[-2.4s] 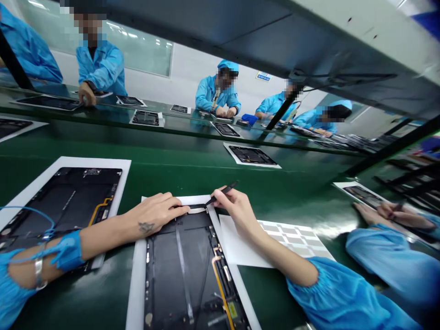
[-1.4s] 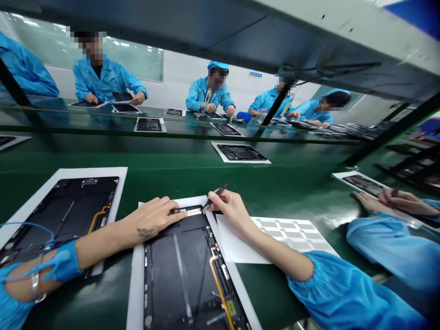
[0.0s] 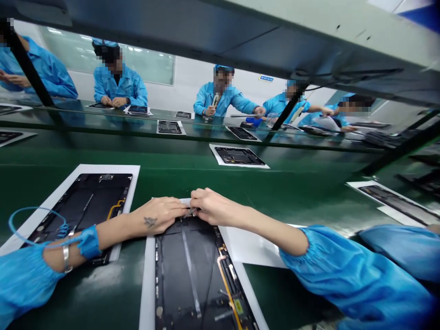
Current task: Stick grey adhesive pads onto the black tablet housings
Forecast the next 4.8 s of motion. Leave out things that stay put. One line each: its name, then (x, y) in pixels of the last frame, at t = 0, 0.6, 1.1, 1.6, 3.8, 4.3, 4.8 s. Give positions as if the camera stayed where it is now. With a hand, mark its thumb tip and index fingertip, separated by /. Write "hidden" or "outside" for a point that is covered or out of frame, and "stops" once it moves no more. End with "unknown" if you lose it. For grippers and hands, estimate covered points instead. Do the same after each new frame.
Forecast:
black tweezers: (192, 210) (204, 207) (217, 213) (204, 216) (219, 188) (218, 187) (229, 183)
black tablet housing on white sheet: (239, 156) (239, 156) (239, 156) (239, 156) hidden hidden (214, 147)
right hand: (198, 210)/(196, 215) (211, 209)/(209, 214) (216, 213)/(206, 216) (209, 216)/(194, 217) (216, 190)/(214, 189) (212, 189)/(212, 188) (221, 184)/(218, 180)

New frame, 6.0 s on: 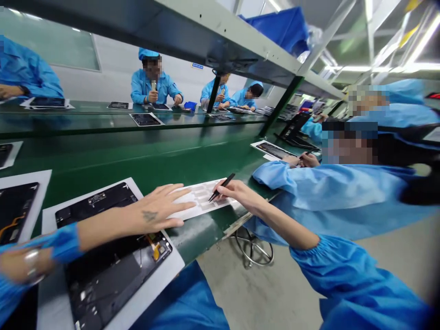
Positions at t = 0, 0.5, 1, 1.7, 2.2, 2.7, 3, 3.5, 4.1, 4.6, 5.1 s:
black tweezers: (222, 187) (218, 187) (220, 184) (131, 172) (136, 180) (132, 181) (132, 181) (130, 181) (131, 181) (133, 182) (126, 195)
grey adhesive pad: hidden (210, 203) (207, 201) (115, 198) (130, 203) (129, 206) (131, 206) (130, 206) (132, 206) (132, 206) (126, 208)
left hand: (180, 225)/(194, 209) (198, 227)/(210, 215) (199, 227)/(211, 217) (106, 209)/(111, 209) (106, 213)/(110, 219) (105, 213)/(109, 220) (106, 213)/(109, 219) (105, 214)/(110, 219) (105, 213)/(112, 217) (103, 215)/(115, 214) (102, 214)/(112, 215)
right hand: (215, 188)/(214, 193) (209, 188)/(211, 197) (213, 180)/(215, 190) (118, 172)/(130, 182) (124, 181)/(139, 191) (120, 183)/(134, 191) (120, 183)/(134, 192) (118, 184)/(134, 190) (118, 184)/(133, 191) (122, 185)/(134, 193) (114, 199)/(118, 205)

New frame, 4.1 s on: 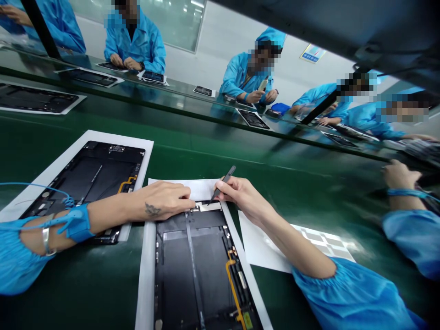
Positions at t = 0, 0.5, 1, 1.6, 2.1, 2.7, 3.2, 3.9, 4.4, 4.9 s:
black tweezers: (224, 182) (226, 185) (220, 200) (225, 201) (240, 191) (240, 191) (203, 203) (210, 202) (230, 215) (217, 210)
left hand: (187, 204)/(188, 208) (184, 203)/(192, 206) (186, 204)/(190, 207) (190, 206)/(189, 211) (190, 206)/(202, 210) (189, 207)/(202, 210) (189, 204)/(199, 205) (183, 204)/(189, 210) stops
right hand: (213, 182)/(219, 192) (216, 185)/(219, 195) (209, 199)/(205, 204) (215, 201)/(211, 206) (232, 187)/(230, 196) (231, 188)/(230, 198) (210, 202)/(205, 208) (218, 202)/(216, 206) (228, 213)/(214, 213) (217, 208)/(200, 211)

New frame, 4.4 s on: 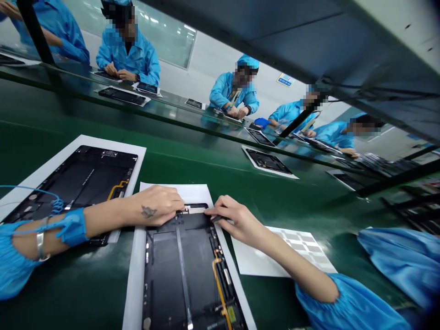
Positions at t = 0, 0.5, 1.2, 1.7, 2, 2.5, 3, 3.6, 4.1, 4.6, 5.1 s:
black tweezers: (217, 217) (205, 212) (227, 195) (235, 188) (227, 188) (222, 154) hidden hidden (242, 194) (403, 277) (331, 252)
black tablet housing on white sheet: (186, 270) (186, 270) (190, 250) (166, 131) (155, 125) (133, 117) stops
black tablet housing on white sheet: (269, 162) (269, 162) (269, 162) (269, 162) (269, 162) (269, 162) (249, 154) (228, 153) (206, 191) (189, 278) (193, 270)
grey adhesive pad: (197, 210) (197, 210) (185, 198) hidden hidden hidden hidden hidden hidden hidden hidden
left hand: (176, 208)/(180, 214) (176, 209)/(178, 215) (166, 195)/(162, 194) (135, 100)/(132, 99) (140, 119)/(136, 107) (170, 177)/(175, 167) (172, 178)/(177, 167) (172, 176)/(180, 169) (182, 207)/(184, 213) (250, 298)/(254, 289) (277, 273)/(300, 272)
right hand: (215, 215)/(203, 216) (205, 211)/(190, 214) (224, 194)/(216, 194) (231, 183)/(221, 185) (226, 188)/(218, 188) (221, 160)/(219, 160) (219, 149)/(224, 145) (209, 158)/(212, 152) (238, 208)/(232, 200) (407, 263)/(346, 257) (328, 248)/(309, 248)

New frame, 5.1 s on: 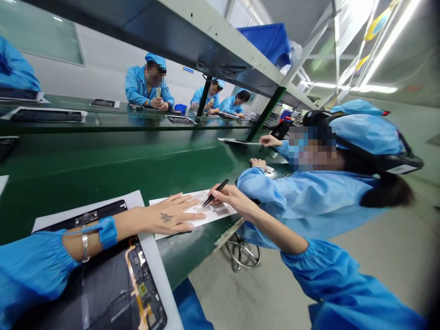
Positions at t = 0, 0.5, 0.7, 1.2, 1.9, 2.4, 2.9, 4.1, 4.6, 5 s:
black tweezers: (216, 192) (212, 191) (209, 192) (210, 176) (112, 189) (109, 191) (110, 191) (111, 192) (106, 203) (106, 203)
grey adhesive pad: hidden (203, 209) (201, 209) (190, 189) (105, 217) (99, 218) (94, 219) (85, 219) (68, 223) (63, 224)
left hand: (191, 229)/(206, 218) (192, 228)/(205, 219) (192, 228)/(205, 218) (168, 212)/(178, 199) (71, 228)/(93, 228) (72, 229)/(95, 227) (74, 228)/(95, 227) (73, 229)/(100, 222) stops
right hand: (210, 191)/(209, 197) (204, 189)/(208, 197) (202, 190)/(206, 198) (208, 171)/(204, 178) (93, 190)/(116, 199) (93, 190)/(117, 201) (91, 191)/(116, 200) (97, 190)/(113, 200) (88, 208)/(99, 216) (88, 207)/(99, 215)

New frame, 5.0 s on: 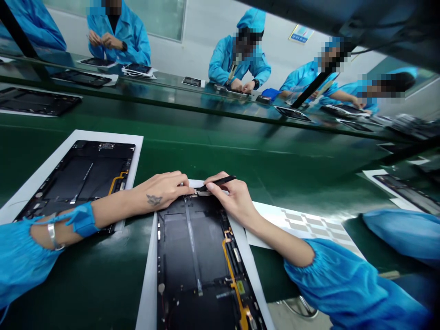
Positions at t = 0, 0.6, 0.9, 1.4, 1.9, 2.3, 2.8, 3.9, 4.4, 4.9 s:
black tweezers: (216, 182) (235, 177) (236, 176) (233, 175) (195, 189) (196, 197) (215, 207) (211, 197) (230, 177) (234, 171)
black tablet housing on white sheet: (201, 260) (201, 260) (201, 260) (201, 260) (201, 260) (201, 260) (201, 260) (201, 260) (200, 222) (169, 109)
grey adhesive pad: (204, 193) (207, 192) (210, 192) (210, 192) (210, 192) (210, 192) (210, 192) (210, 192) (221, 155) hidden
left hand: (180, 190)/(193, 194) (183, 193)/(199, 196) (181, 193)/(199, 195) (187, 192)/(212, 193) (180, 197)/(193, 195) (182, 198)/(189, 199) (181, 199)/(192, 200) (177, 187)/(181, 181) (168, 145)/(162, 150) (145, 96)/(140, 89)
right hand: (206, 181)/(203, 190) (227, 171)/(225, 182) (228, 171)/(226, 182) (227, 173)/(221, 177) (203, 191)/(202, 196) (207, 192)/(204, 196) (216, 205)/(203, 201) (212, 196)/(197, 194) (228, 175)/(219, 168) (230, 169)/(221, 166)

